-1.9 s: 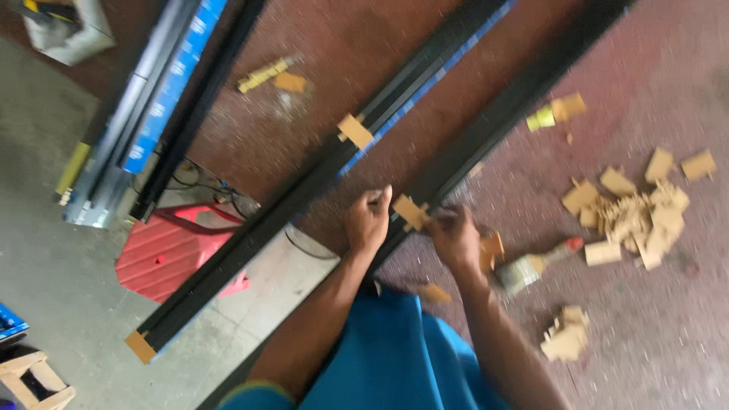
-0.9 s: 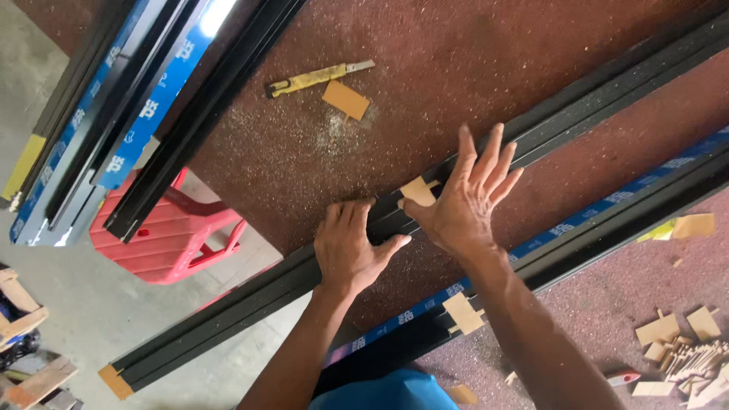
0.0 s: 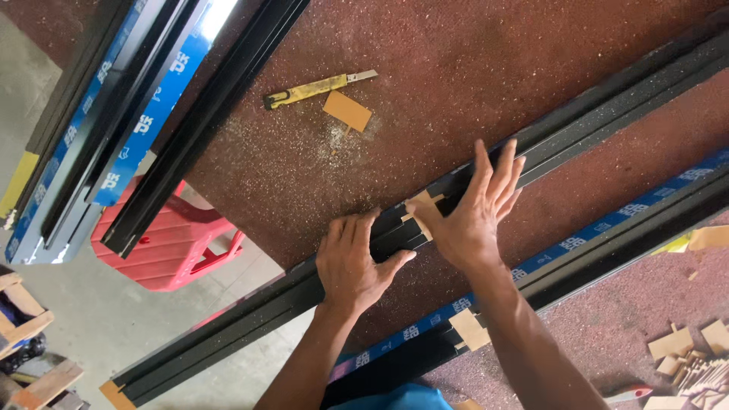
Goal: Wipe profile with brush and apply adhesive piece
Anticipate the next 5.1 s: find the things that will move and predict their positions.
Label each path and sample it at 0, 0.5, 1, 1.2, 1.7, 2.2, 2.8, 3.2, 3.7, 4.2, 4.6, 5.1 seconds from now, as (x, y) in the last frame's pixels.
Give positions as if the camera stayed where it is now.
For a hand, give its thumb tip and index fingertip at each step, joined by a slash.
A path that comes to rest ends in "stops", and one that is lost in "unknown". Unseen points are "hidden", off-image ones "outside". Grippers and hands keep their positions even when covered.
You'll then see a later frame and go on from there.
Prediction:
tan adhesive piece: (469, 330) (469, 330) (469, 330) (469, 330) (469, 330) (469, 330) (469, 330) (469, 330) (469, 330) (467, 330) (489, 355) (475, 342)
long black aluminium profile: (541, 286) (541, 286) (541, 286) (541, 286) (541, 286) (541, 286) (541, 286) (541, 286) (541, 286) (541, 286) (533, 327) (520, 311)
left hand: (410, 254)/(378, 210) (412, 255)/(411, 205) (417, 254)/(398, 185) (418, 252)/(410, 194) (419, 255)/(404, 191) (415, 258)/(387, 184) (422, 258)/(405, 196) (412, 255)/(401, 196) (464, 319)/(448, 271) (460, 306)/(427, 286) (515, 393)/(450, 315) (460, 390)/(443, 325)
right hand: (404, 210)/(481, 139) (422, 233)/(516, 183) (436, 226)/(530, 189) (439, 218)/(528, 187) (428, 187)/(535, 149) (412, 224)/(499, 177) (416, 202)/(513, 153) (433, 245)/(529, 211) (536, 359)/(590, 344) (480, 342)/(511, 326) (513, 403)/(524, 375) outside

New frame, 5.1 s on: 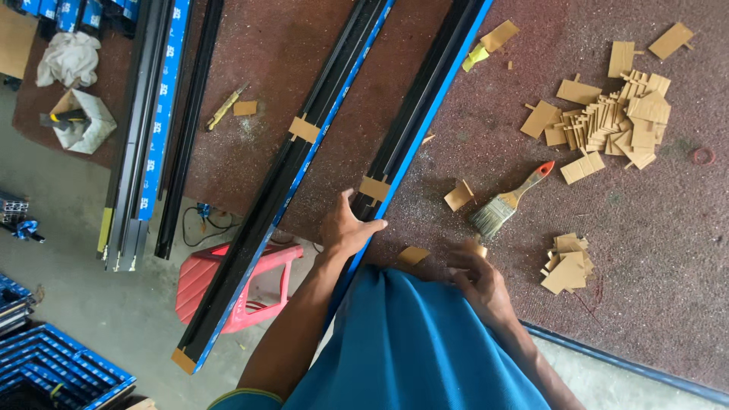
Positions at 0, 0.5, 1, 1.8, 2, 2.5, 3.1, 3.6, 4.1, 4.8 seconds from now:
left hand: (380, 227)/(349, 192) (386, 226)/(358, 195) (379, 214)/(366, 193) (375, 210)/(366, 193) (375, 211)/(366, 193) (375, 210)/(366, 194) (375, 211)/(366, 194) (374, 211)/(366, 193) (377, 210)/(368, 192) (372, 188)/(371, 182)
right hand: (454, 272)/(452, 255) (404, 214)/(412, 197) (408, 202)/(414, 189) (402, 205)/(412, 192) (406, 199)/(413, 190) (399, 200)/(409, 189) (398, 195)/(410, 186) (400, 195)/(412, 187) (405, 199)/(416, 190) (400, 199)/(410, 188)

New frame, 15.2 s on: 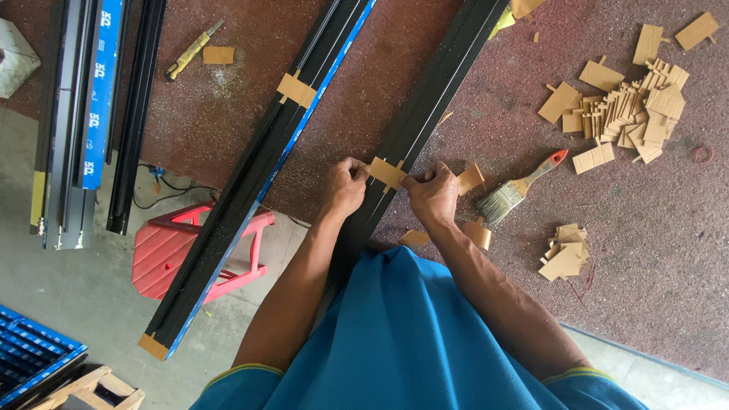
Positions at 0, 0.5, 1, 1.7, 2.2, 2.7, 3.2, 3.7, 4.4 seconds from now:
right hand: (407, 183)/(421, 183) (408, 183)/(422, 184) (407, 183)/(422, 183) (423, 176)/(439, 175) (406, 172)/(427, 172) (419, 164)/(427, 175) (430, 168)/(432, 175) (434, 170)/(439, 181) (427, 168)/(430, 176)

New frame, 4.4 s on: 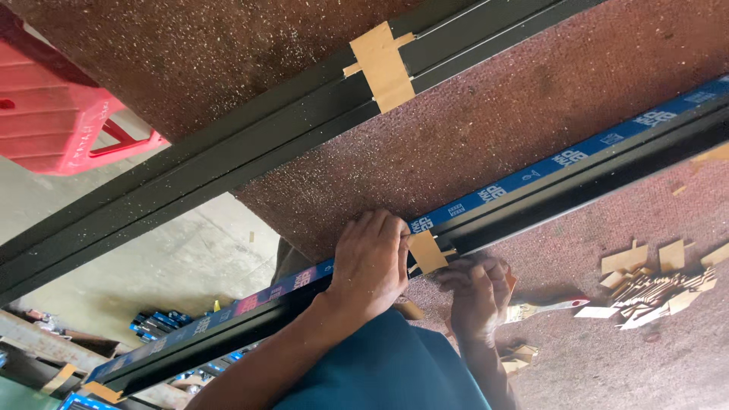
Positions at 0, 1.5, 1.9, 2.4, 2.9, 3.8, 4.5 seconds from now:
tan adhesive piece: (426, 252) (442, 265) (441, 258) (441, 261) (451, 250) (458, 266) (458, 266)
left hand: (407, 239)/(401, 243) (447, 243)/(411, 229) (432, 240)/(413, 227) (426, 239)/(413, 229) (443, 235)/(417, 226) (465, 252)/(419, 232) (452, 217)/(379, 167)
right hand: (479, 268)/(471, 270) (430, 278)/(476, 261) (426, 278)/(483, 261) (430, 284)/(492, 258) (457, 269)/(483, 253) (467, 297)/(484, 265) (435, 353)/(434, 330)

